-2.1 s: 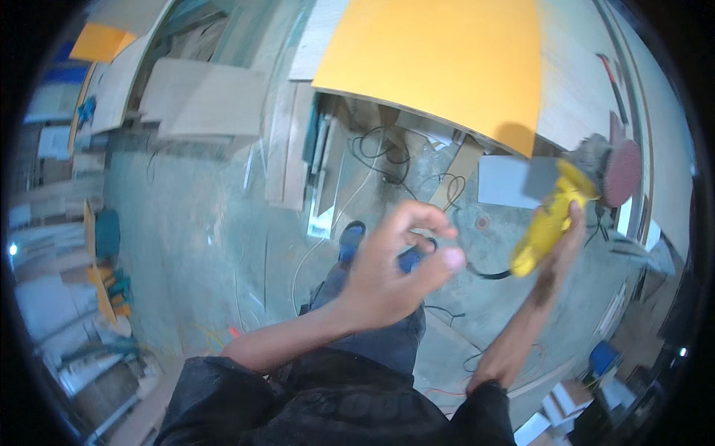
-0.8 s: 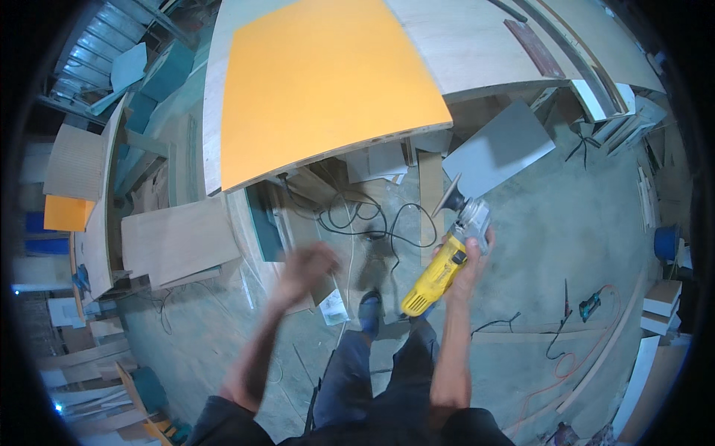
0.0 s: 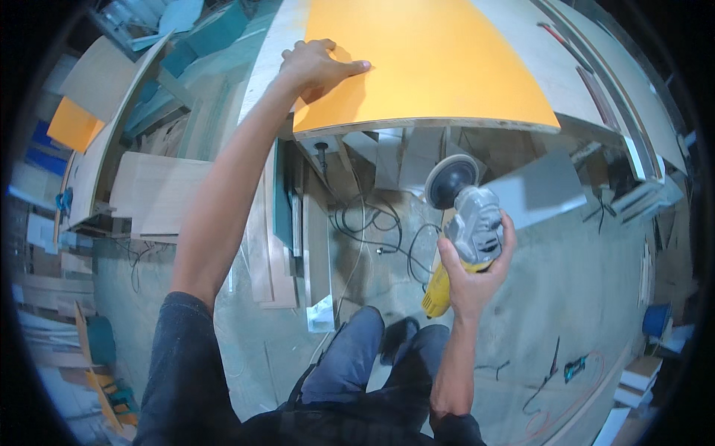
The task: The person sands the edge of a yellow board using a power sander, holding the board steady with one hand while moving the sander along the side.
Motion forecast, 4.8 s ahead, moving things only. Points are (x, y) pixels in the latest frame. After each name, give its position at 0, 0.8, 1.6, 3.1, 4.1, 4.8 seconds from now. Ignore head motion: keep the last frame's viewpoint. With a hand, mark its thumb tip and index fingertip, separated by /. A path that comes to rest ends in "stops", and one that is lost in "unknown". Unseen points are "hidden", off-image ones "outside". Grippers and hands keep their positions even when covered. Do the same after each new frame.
yellow and grey power sander: (465, 236) (364, 204) (377, 191) (412, 174) (542, 182) (543, 181)
left hand: (368, 70)/(326, 49) (335, 61)/(327, 45) (339, 64)/(334, 54) (352, 58)/(331, 33) (328, 57)/(317, 38) (320, 57)/(311, 39)
right hand: (441, 244)/(498, 212) (343, 215)/(377, 173) (356, 194)/(395, 158) (390, 188)/(436, 149) (525, 177)/(568, 161) (523, 178)/(567, 162)

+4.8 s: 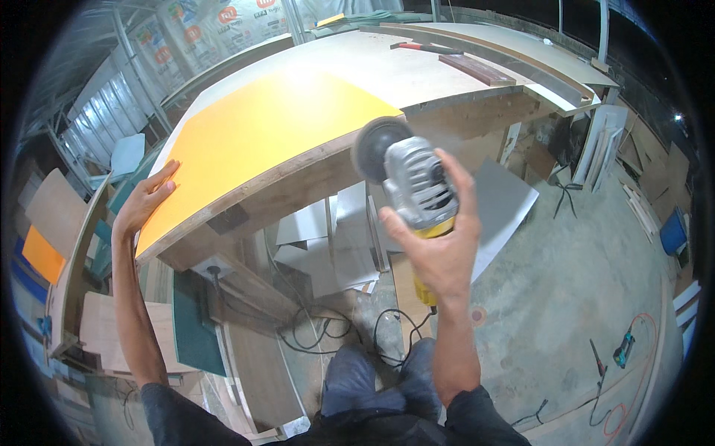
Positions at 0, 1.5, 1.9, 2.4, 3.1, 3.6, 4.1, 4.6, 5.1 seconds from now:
yellow and grey power sander: (419, 198) (323, 233) (216, 276) (180, 296) (212, 295) (200, 295) (181, 298) (256, 259) (385, 203)
left hand: (175, 182)/(175, 166) (190, 173)/(186, 159) (187, 175)/(186, 159) (190, 162)/(196, 149) (194, 160)/(201, 146) (192, 163)/(199, 148) (186, 166)/(194, 151) (184, 169)/(189, 155) (174, 174)/(179, 164)
right hand: (389, 213)/(438, 151) (300, 248)/(329, 174) (218, 300)/(210, 239) (187, 317)/(165, 263) (208, 308)/(201, 253) (198, 309)/(187, 253) (190, 316)/(167, 265) (249, 285)/(256, 216) (359, 221)/(402, 152)

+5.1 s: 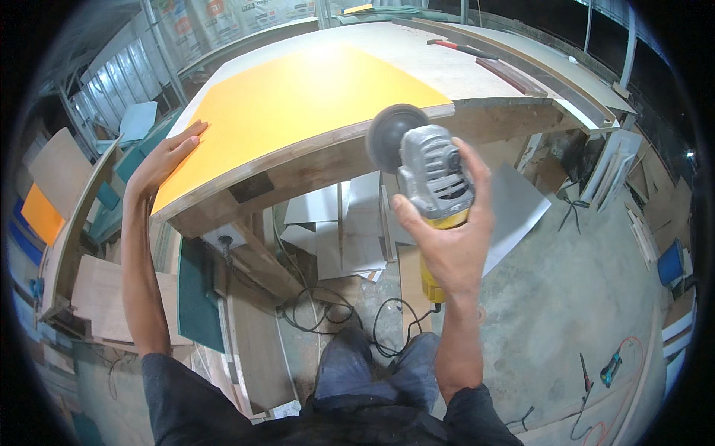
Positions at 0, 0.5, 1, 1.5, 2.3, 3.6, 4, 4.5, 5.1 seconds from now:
yellow and grey power sander: (431, 187) (463, 199) (230, 265) (214, 261) (277, 240) (411, 193) (391, 196) (474, 179) (475, 176)
left hand: (197, 136)/(202, 127) (196, 139)/(200, 127) (215, 127)/(224, 112) (214, 126)/(224, 114) (207, 131)/(214, 119) (260, 106)/(262, 91) (302, 101)/(298, 83) (301, 100)/(297, 81) (290, 100)/(289, 83)
right hand: (402, 202)/(452, 141) (438, 197)/(492, 151) (226, 286)/(223, 235) (216, 282)/(212, 232) (267, 259)/(281, 206) (374, 214)/(427, 160) (365, 221)/(413, 166) (443, 188)/(492, 148) (451, 186)/(500, 148)

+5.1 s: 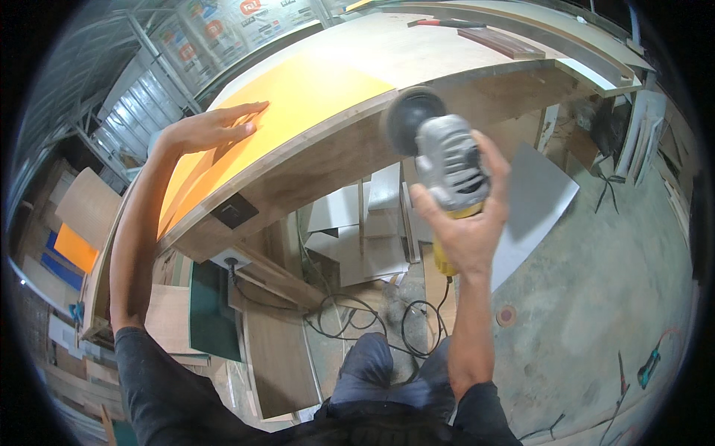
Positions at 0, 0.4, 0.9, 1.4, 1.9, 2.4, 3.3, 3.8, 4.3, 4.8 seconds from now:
yellow and grey power sander: (447, 176) (376, 219) (198, 295) (180, 294) (178, 299) (192, 289) (177, 298) (201, 285) (236, 264) (265, 247)
left hand: (255, 125)/(261, 104) (264, 128)/(269, 104) (214, 157)/(221, 130) stops
right hand: (420, 192)/(474, 135) (349, 240)/(397, 165) (209, 312)/(180, 269) (193, 310)/(164, 272) (194, 315)/(164, 276) (200, 306)/(177, 266) (189, 312)/(159, 279) (208, 300)/(186, 259) (237, 284)/(230, 233) (262, 270)/(261, 211)

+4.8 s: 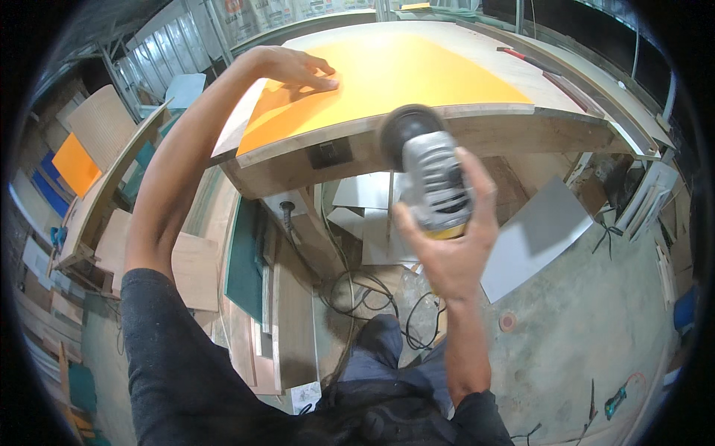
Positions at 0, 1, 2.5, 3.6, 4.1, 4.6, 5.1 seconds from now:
yellow and grey power sander: (432, 183) (514, 179) (476, 170) (526, 162) (480, 174) (546, 175) (444, 176)
left hand: (342, 88)/(331, 72) (377, 75)/(366, 62) (407, 73)/(397, 58) (405, 74)/(393, 58) (402, 73)/(393, 58) (413, 75)/(400, 59) (411, 78)/(399, 58)
right hand: (403, 209)/(456, 149) (485, 187)/(534, 144) (453, 200)/(499, 142) (505, 177)/(549, 138) (457, 204)/(507, 146) (524, 176)/(565, 147) (419, 205)/(466, 142)

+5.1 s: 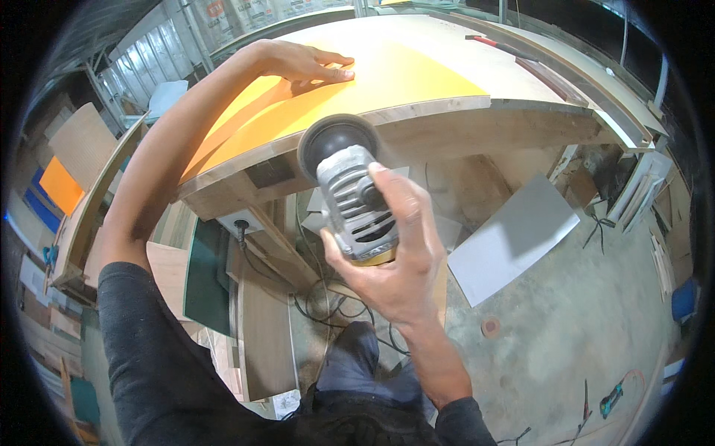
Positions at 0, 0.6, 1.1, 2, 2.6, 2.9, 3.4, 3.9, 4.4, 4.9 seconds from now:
yellow and grey power sander: (357, 203) (438, 203) (338, 209) (287, 224) (320, 226) (265, 232) (372, 222) (223, 248) (268, 248) (233, 248)
left hand: (352, 81)/(347, 59) (352, 83)/(344, 62) (312, 96)/(307, 70) (277, 108)/(276, 80) (273, 106)/(273, 82) unknown
right hand: (338, 234)/(377, 162) (402, 221)/(476, 160) (317, 238)/(357, 168) (277, 252)/(295, 186) (296, 250)/(337, 179) (258, 260)/(273, 193) (339, 227)/(404, 164) (226, 271)/(216, 212) (256, 268)/(271, 204) (236, 268)/(228, 212)

